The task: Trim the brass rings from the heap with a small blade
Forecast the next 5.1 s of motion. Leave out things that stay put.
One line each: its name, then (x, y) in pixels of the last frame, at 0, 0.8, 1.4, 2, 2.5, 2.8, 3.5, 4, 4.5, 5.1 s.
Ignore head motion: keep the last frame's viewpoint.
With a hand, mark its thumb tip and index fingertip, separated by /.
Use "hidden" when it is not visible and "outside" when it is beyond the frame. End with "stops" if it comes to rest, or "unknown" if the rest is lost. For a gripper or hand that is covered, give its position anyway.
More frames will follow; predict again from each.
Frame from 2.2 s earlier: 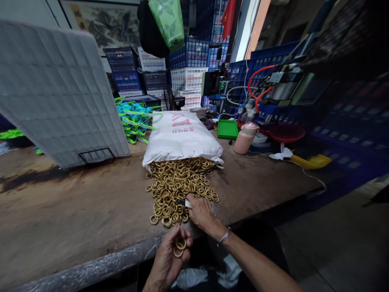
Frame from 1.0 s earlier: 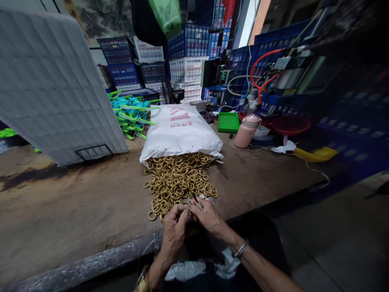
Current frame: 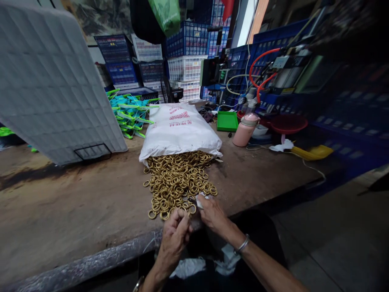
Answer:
small knife with white handle: (199, 203) (191, 198) (199, 204) (198, 204) (190, 217) (199, 204) (193, 198) (195, 197) (200, 200) (198, 202)
brass ring: (192, 208) (192, 208) (188, 212) (186, 215) (180, 219) (184, 227) hidden hidden hidden hidden
brass ring: hidden hidden hidden hidden hidden hidden hidden (195, 211) (186, 208) (187, 215)
left hand: (190, 213)/(189, 222) (181, 214)/(183, 221) (186, 207)/(187, 213) (185, 213)/(186, 221) (183, 214)/(183, 221) (184, 222)/(184, 232) (176, 217)/(179, 214) (182, 216)/(182, 215) (186, 213)/(187, 205) (187, 215)/(188, 219)
right hand: (204, 210)/(197, 206) (197, 201)/(193, 199) (190, 205)/(192, 213) (190, 203)/(192, 213) (197, 224)/(189, 219) (205, 211)/(197, 207) (194, 200)/(194, 197) (196, 200)/(195, 199) (191, 209)/(194, 209) (189, 212)/(190, 213)

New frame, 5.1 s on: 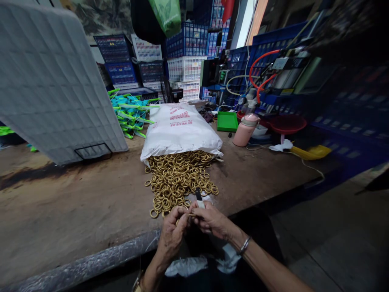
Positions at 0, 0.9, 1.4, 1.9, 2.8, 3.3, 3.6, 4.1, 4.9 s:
small knife with white handle: (200, 201) (192, 214) (205, 198) (197, 206) (203, 200) (203, 205) (203, 212) (199, 217) (200, 198)
bunch of brass rings: hidden hidden (180, 234) (177, 233) hidden hidden hidden hidden (193, 236)
brass ring: hidden hidden (197, 208) (196, 209) (192, 210) (191, 212) (193, 213) (191, 216) hidden
left hand: (190, 214)/(191, 217) (187, 210)/(187, 219) (183, 215)/(185, 223) (180, 215)/(183, 216) (195, 211)/(195, 214) (195, 212)/(196, 219) (196, 210)/(196, 218) (198, 211)/(196, 219) (198, 219)/(198, 220)
right hand: (191, 211)/(192, 212) (196, 218)/(191, 217) (208, 204)/(203, 202) (201, 209)/(198, 206) (194, 204)/(197, 212) (195, 207)/(195, 214) (202, 213)/(202, 219) (209, 224)/(201, 220) (208, 202)/(204, 196)

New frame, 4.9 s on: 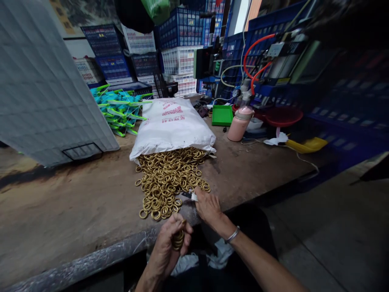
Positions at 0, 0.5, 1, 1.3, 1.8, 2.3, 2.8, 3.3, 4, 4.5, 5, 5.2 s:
small knife with white handle: (191, 196) (196, 205) (192, 205) (192, 203) (190, 201) (189, 202) (185, 215) (191, 200) (191, 191) (197, 194) (191, 206) (189, 205)
bunch of brass rings: (178, 238) (172, 230) hidden hidden hidden hidden hidden hidden (169, 237) (171, 235) hidden hidden
brass ring: hidden (189, 207) (181, 213) (182, 213) (179, 212) (179, 211) (176, 215) (181, 219) hidden hidden hidden hidden
brass ring: hidden hidden hidden hidden hidden hidden hidden hidden hidden (189, 196) (180, 209) (177, 210)
left hand: (184, 220)/(185, 221) (176, 213)/(176, 215) (181, 211)/(182, 215) (180, 212)/(180, 217) (178, 211)/(179, 215) (178, 212)/(180, 220) (175, 212)/(176, 218) (179, 218)/(180, 226) (172, 218)/(175, 219) (174, 213)/(175, 217) (178, 211)/(179, 211) (174, 210)/(176, 215)
right hand: (199, 200)/(195, 195) (190, 204)/(192, 210) (183, 212)/(187, 216) (182, 208)/(186, 214) (181, 204)/(183, 217) (180, 206)/(182, 217) (185, 218)/(181, 221) (198, 205)/(192, 201) (196, 195)/(193, 190) (193, 194)/(193, 195) (181, 208)/(185, 214) (178, 207)/(181, 213)

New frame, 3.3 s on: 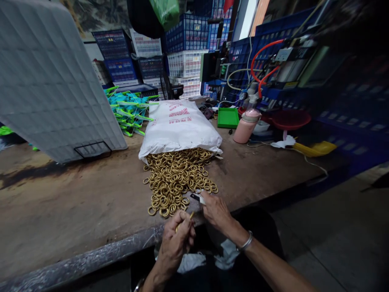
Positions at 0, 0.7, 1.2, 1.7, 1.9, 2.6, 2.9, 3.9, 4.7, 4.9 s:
small knife with white handle: (199, 199) (198, 190) (205, 194) (200, 205) (198, 203) (195, 202) (195, 202) (193, 205) (190, 210) (190, 212)
brass ring: hidden hidden (197, 195) (189, 207) (187, 207) (185, 211) (185, 211) (185, 212) (181, 209) (180, 211)
left hand: (190, 214)/(190, 223) (182, 214)/(185, 216) (183, 210)/(184, 214) (188, 209)/(187, 209) (184, 208)/(185, 213) (184, 209)/(184, 214) (185, 209)/(185, 214) (186, 210)/(187, 219) (183, 209)/(184, 215) (184, 209)/(184, 216)
right hand: (206, 204)/(199, 200) (203, 194)/(200, 190) (201, 193)/(200, 194) (190, 206)/(193, 211) (187, 204)/(190, 211) (187, 204)/(190, 212) (187, 204)/(190, 210) (186, 203)/(189, 211) (198, 217)/(188, 210) (197, 217)/(189, 212)

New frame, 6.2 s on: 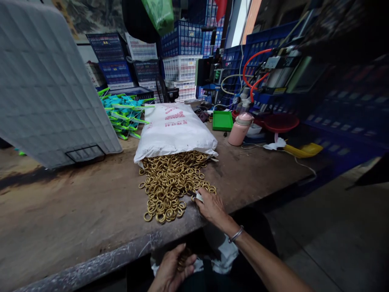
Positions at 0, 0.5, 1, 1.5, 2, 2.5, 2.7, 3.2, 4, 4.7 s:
small knife with white handle: (197, 196) (199, 200) (195, 210) (191, 218) (191, 215) (193, 207) (190, 215) (191, 208) (183, 205) (189, 206)
brass ring: hidden (195, 205) (189, 215) (181, 221) (181, 218) (183, 217) (181, 216) (180, 225) (169, 233) hidden
left hand: (186, 241)/(186, 246) (182, 245)/(181, 245) (186, 244)/(187, 250) (180, 219)/(182, 224) (184, 219)/(185, 229) (183, 217)/(186, 225) (181, 215)/(182, 223) (178, 225)/(180, 234) (167, 224)/(170, 228) (179, 214)/(179, 212)
right hand: (198, 199)/(198, 197) (200, 202)/(198, 202) (194, 212)/(194, 214) (186, 220)/(187, 221) (182, 214)/(188, 223) (185, 207)/(186, 218) (187, 217)/(186, 223) (196, 212)/(190, 209) (189, 207)/(184, 205) (179, 213)/(185, 218)

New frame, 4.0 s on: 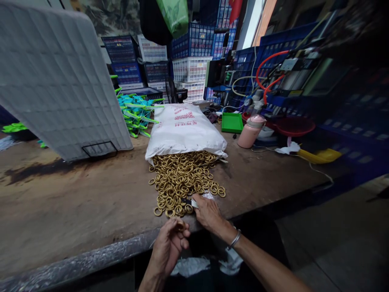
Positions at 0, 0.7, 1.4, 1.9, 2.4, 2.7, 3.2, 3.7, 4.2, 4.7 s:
small knife with white handle: (192, 203) (200, 204) (199, 203) (202, 206) (194, 214) (204, 199) (219, 190) (202, 202) (195, 207) (195, 208)
brass ring: (189, 209) (189, 211) (189, 209) (190, 214) (186, 215) (191, 218) (187, 223) (182, 228) hidden hidden
left hand: (179, 219)/(181, 224) (190, 211)/(190, 209) (192, 211)/(191, 217) (189, 209)/(190, 220) (191, 211)/(190, 221) (191, 217)/(189, 225) (186, 213)/(189, 216) (183, 211)/(186, 219) (188, 214)/(189, 222) (187, 212)/(187, 217)
right hand: (198, 206)/(193, 203) (190, 209)/(195, 215) (191, 206)/(195, 214) (196, 206)/(197, 213) (202, 221)/(193, 216) (212, 206)/(205, 201) (220, 193)/(220, 191) (199, 202)/(199, 204) (189, 206)/(188, 210) (189, 207)/(191, 213)

